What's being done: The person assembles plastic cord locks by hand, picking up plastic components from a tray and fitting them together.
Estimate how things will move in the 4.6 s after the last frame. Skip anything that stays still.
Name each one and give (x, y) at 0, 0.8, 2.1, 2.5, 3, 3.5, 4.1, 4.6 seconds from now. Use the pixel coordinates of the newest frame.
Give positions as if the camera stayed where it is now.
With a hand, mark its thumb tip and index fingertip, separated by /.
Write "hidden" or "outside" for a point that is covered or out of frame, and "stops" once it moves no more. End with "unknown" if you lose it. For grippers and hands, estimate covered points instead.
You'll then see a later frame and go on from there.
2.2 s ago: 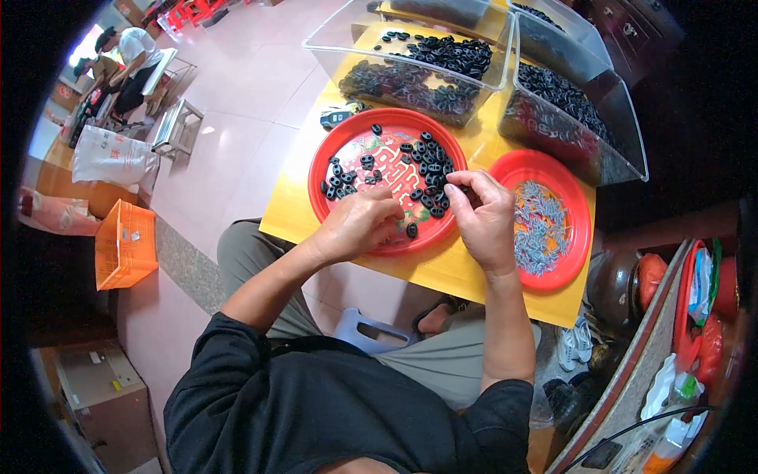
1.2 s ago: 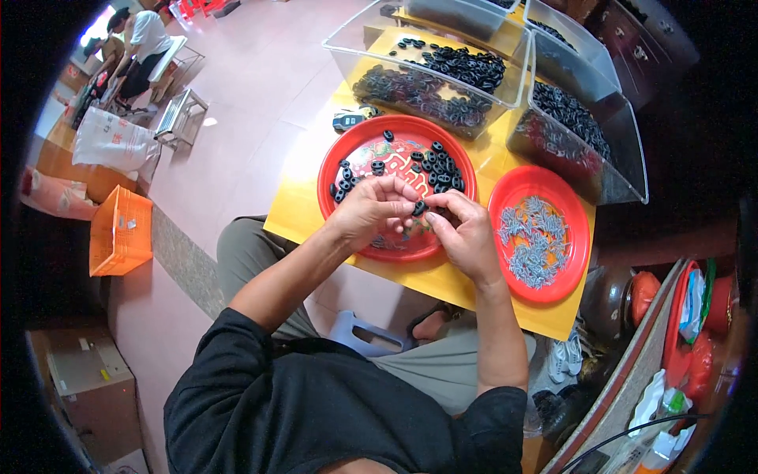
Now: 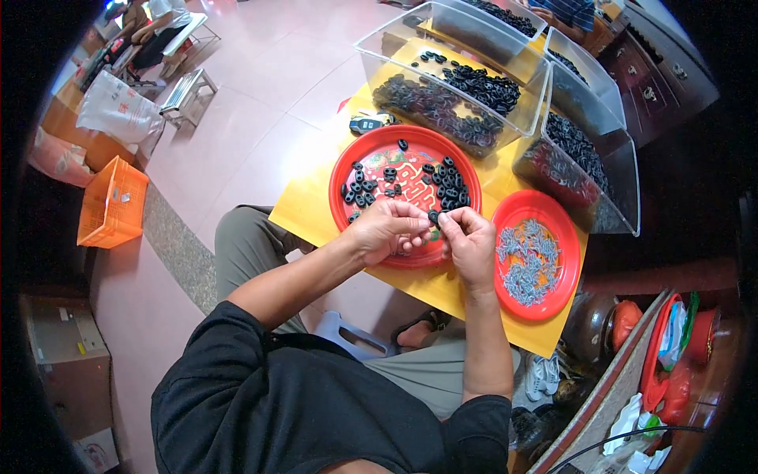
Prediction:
left hand: (425, 222)/(426, 222) (426, 220)/(424, 214) (423, 215)/(422, 211) (423, 213)/(419, 213) (416, 214)/(412, 214) (413, 216)/(410, 221) (404, 211)/(400, 228) (415, 224)/(420, 219)

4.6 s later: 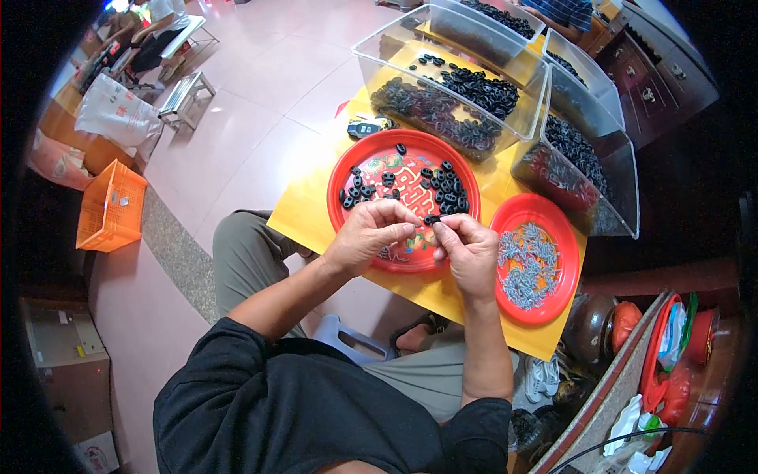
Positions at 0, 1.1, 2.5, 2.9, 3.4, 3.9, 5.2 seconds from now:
black cord lock shell half: (432, 220) (427, 222) (453, 209) (450, 211) (431, 223) (430, 222) (419, 233)
left hand: (413, 229)/(418, 224) (416, 224)/(417, 224) (381, 216)/(378, 210) (396, 217)/(396, 210) (410, 233)/(414, 215) (412, 235)/(413, 220) (410, 226)/(403, 215)
right hand: (437, 223)/(434, 229) (429, 224)/(427, 233) (457, 213)/(457, 202) (453, 217)/(451, 206) (437, 229)/(436, 223) (433, 230)/(433, 226) (411, 244)/(422, 228)

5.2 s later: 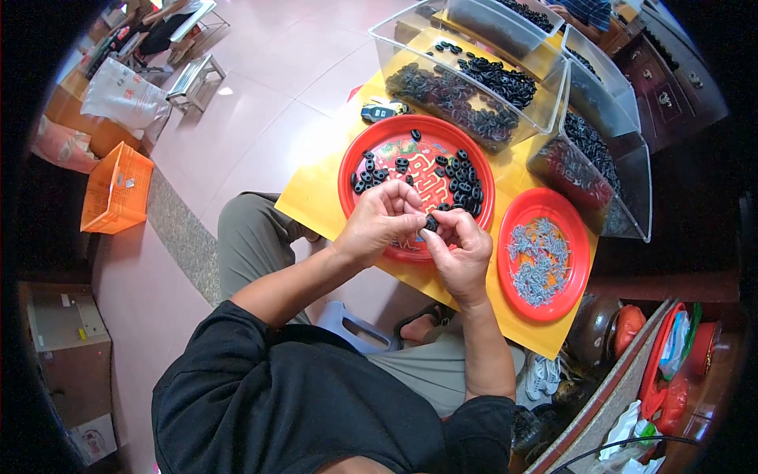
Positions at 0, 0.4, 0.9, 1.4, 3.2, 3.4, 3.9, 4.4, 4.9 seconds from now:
black cord lock shell half: (432, 222) (424, 223) (602, 198) hidden hidden hidden hidden hidden hidden
black cord lock shell half: (430, 224) (423, 225) (602, 198) hidden hidden hidden hidden hidden hidden
black cord lock shell half: hidden hidden hidden hidden (399, 282) (409, 274) (463, 208) (461, 212) (444, 217)
left hand: (424, 214)/(417, 203) (420, 217)/(414, 205) (382, 200)/(387, 187) (320, 233)/(320, 230) (390, 283)/(390, 287) (398, 278)/(395, 277) (410, 242)/(409, 235) (409, 241)/(410, 231) (422, 217)/(420, 215)
right hand: (424, 232)/(436, 217) (421, 231)/(430, 225) (597, 201)/(610, 188) (513, 215)/(514, 207) (407, 274)/(405, 274) (420, 270)/(420, 270) (469, 213)/(471, 205) (466, 216)/(465, 209) (444, 224)/(442, 212)

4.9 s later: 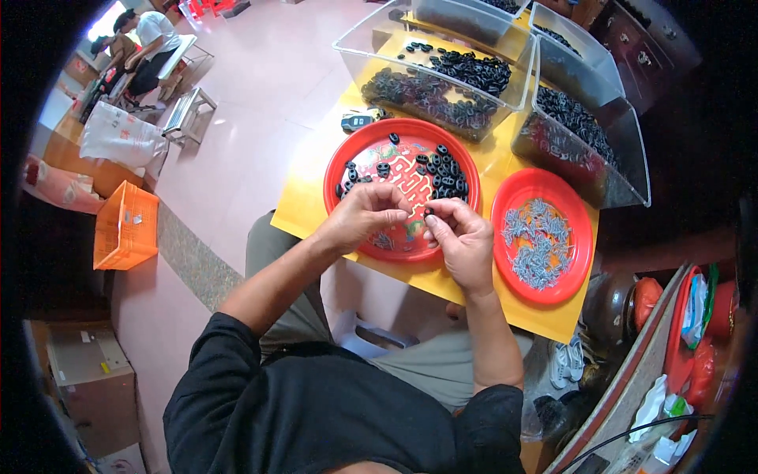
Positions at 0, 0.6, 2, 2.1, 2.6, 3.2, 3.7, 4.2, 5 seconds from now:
black cord lock shell half: (429, 212) (418, 212) (451, 197) (453, 197) (457, 195) (452, 194) (445, 198) (445, 200) (429, 208)
black cord lock shell half: (383, 169) (383, 169) (383, 169) (383, 169) (383, 169) (389, 176) (407, 196) (409, 206) (412, 215)
left hand: (408, 215)/(406, 213) (413, 213)/(412, 221) (372, 179)/(370, 175) (373, 172)/(372, 166) (350, 166)/(349, 161) (385, 181)/(378, 172) (404, 200)/(411, 192) (400, 199)/(410, 193) (407, 219)/(413, 206)
right hand: (429, 219)/(426, 207) (421, 220)/(417, 205) (455, 205)/(452, 190) (457, 206)/(454, 191) (460, 205)/(457, 189) (455, 202)/(453, 188) (449, 207)/(446, 192) (448, 206)/(445, 190) (434, 215)/(428, 201)

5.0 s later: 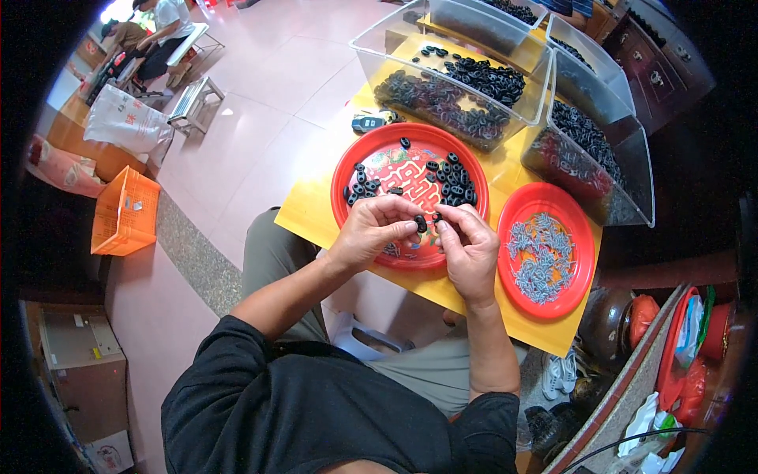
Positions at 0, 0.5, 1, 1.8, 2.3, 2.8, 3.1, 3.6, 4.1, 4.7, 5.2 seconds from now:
black cord lock shell half: (437, 217) (436, 218) (433, 219) (433, 221) (433, 218) (432, 218) (432, 221) (423, 229) (581, 178) hidden hidden
black cord lock shell half: (420, 223) (424, 225) (427, 225) (431, 224) (432, 220) (432, 218) (432, 221) (423, 229) (581, 178) hidden hidden
left hand: (414, 226)/(421, 213) (417, 225)/(422, 214) (420, 224)/(424, 217) (421, 222)/(426, 216) (422, 216)/(425, 211) (422, 216)/(424, 213) (422, 219)/(424, 217) (417, 225)/(419, 222) (347, 180)/(353, 174) (372, 199)/(372, 190) (374, 205)/(371, 196)
right hand: (442, 224)/(437, 209) (443, 224)/(438, 210) (445, 223)/(438, 207) (440, 224)/(437, 218) (430, 233)/(439, 206) (430, 230)/(436, 205) (431, 231)/(436, 208) (423, 233)/(427, 218) (578, 184)/(585, 172) (458, 194)/(454, 184) (413, 193)/(418, 194)

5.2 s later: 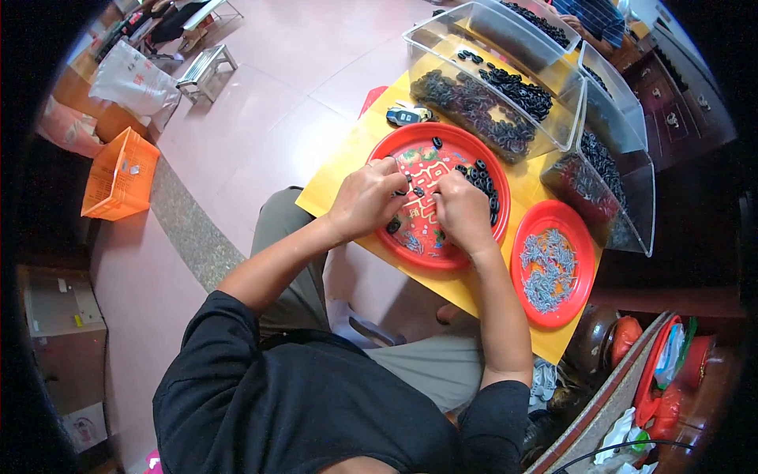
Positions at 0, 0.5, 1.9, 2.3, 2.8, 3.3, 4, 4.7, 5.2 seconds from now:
black cord lock shell half: hidden (480, 207) hidden hidden hidden hidden hidden (457, 226) (452, 225)
small gray plastic insert: hidden hidden (432, 228) (435, 228) (437, 223) (438, 220) (434, 227) (442, 226) (448, 225)
left hand: (403, 200)/(401, 190) (414, 235)/(413, 230) (428, 231)/(429, 211) (431, 230)/(434, 216) (434, 222)/(439, 208) (431, 221)/(433, 205) (434, 214)/(432, 199) (433, 226)/(438, 217) (443, 225)/(443, 217)
right hand: (440, 193)/(444, 194) (481, 210)/(483, 198) (440, 231)/(443, 229) (442, 225)/(446, 228) (445, 224)/(450, 226) (446, 221)/(449, 227) (439, 232)/(446, 235) (455, 230)/(455, 216) (457, 228)/(453, 222)

